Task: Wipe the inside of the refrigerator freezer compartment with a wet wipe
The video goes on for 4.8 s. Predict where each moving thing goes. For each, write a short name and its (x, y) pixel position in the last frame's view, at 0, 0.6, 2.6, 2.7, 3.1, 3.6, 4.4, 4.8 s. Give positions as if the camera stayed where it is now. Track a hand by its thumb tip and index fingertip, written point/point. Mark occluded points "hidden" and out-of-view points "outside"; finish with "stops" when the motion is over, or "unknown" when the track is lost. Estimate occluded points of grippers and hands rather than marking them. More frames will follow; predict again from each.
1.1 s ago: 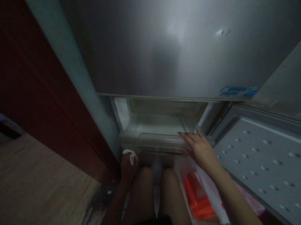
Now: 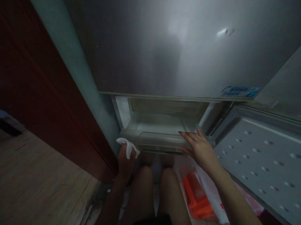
white wet wipe: (128, 147) (132, 144) (188, 189) (193, 193) (214, 179) (213, 154) (211, 150) (195, 160)
left hand: (132, 148)/(132, 148) (136, 148)/(137, 148) (177, 183)/(182, 184) (185, 185)/(190, 190) (177, 171)/(184, 165) (157, 140)/(157, 131) stops
right hand: (182, 147)/(180, 133) (181, 145)/(180, 133) (200, 192)/(190, 188) (200, 197)/(188, 188) (218, 188)/(214, 183) (204, 157)/(206, 151) (202, 154)/(203, 148) (189, 165)/(190, 156)

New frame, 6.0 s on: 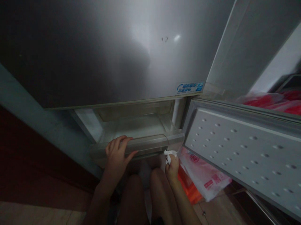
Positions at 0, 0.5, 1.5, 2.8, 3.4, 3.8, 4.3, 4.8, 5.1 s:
white wet wipe: (170, 155) (172, 149) (182, 155) (161, 161) (151, 153) (150, 157) (151, 163) (150, 154) (146, 151)
left hand: (134, 148)/(132, 139) (134, 149)/(132, 139) (134, 148)/(132, 140) (129, 150)/(128, 138) (115, 150)/(117, 141) stops
right hand: (168, 163)/(165, 155) (170, 157)/(168, 148) (179, 157)/(178, 152) (162, 161)/(162, 155) (154, 152)/(154, 143) (152, 157)/(153, 148) (153, 164)/(155, 154) (150, 155)/(149, 147) (145, 154)/(144, 144)

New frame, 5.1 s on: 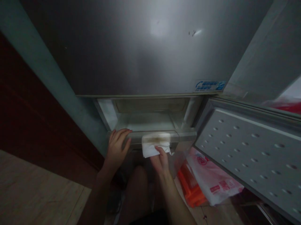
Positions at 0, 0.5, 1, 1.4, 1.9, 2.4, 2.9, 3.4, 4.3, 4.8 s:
white wet wipe: (156, 144) (142, 145) (165, 143) (139, 143) (157, 144) (146, 145) (152, 143) (142, 143) (165, 143) (166, 147)
left hand: (129, 138)/(132, 132) (127, 137)/(132, 132) (125, 137)/(132, 132) stops
right hand: (155, 147)/(155, 138) (143, 147)/(142, 139) (165, 146)/(165, 139) (139, 144)/(139, 140) (158, 146)/(158, 139) (146, 146)/(146, 140) (152, 145)/(152, 139) (141, 144)/(140, 139) (164, 144)/(164, 138) (168, 147)/(168, 140)

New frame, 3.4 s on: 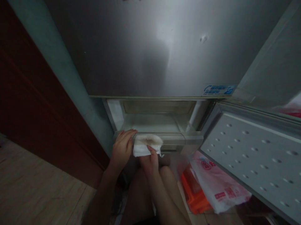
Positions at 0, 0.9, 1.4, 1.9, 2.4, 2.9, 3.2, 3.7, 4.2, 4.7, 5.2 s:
white wet wipe: (148, 144) (171, 145) (172, 149) (165, 150) (159, 151) (143, 144) (143, 147) (147, 157) (145, 151) (150, 146) (167, 148)
right hand: (147, 145)/(145, 140) (169, 146)/(169, 140) (173, 149)/(173, 143) unknown

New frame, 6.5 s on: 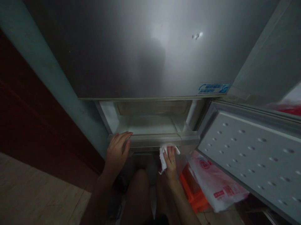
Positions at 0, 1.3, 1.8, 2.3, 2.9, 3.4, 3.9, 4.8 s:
white wet wipe: (167, 155) (155, 151) (155, 170) (192, 161) (189, 156) (183, 143) (180, 140) (179, 135)
clear plastic freezer drawer: (153, 143) (154, 144) (153, 144) (153, 144) (153, 142) (153, 132) (152, 130) (152, 126)
left hand: (128, 140)/(132, 134) (129, 141)/(133, 135) (128, 141)/(132, 134) (117, 157)/(121, 152) (126, 152)/(125, 150) (129, 139)/(128, 138) (129, 137)/(127, 135) (130, 132)/(129, 130)
right hand: (164, 161)/(163, 152) (149, 157)/(149, 148) (157, 178)/(153, 165) (197, 162)/(194, 157) (194, 153)/(194, 149) (189, 140)/(188, 138) (187, 138)/(186, 135) (184, 133)/(184, 130)

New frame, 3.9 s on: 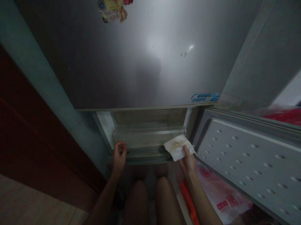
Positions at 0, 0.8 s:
right hand: (184, 145)/(184, 142) (181, 140)/(181, 137)

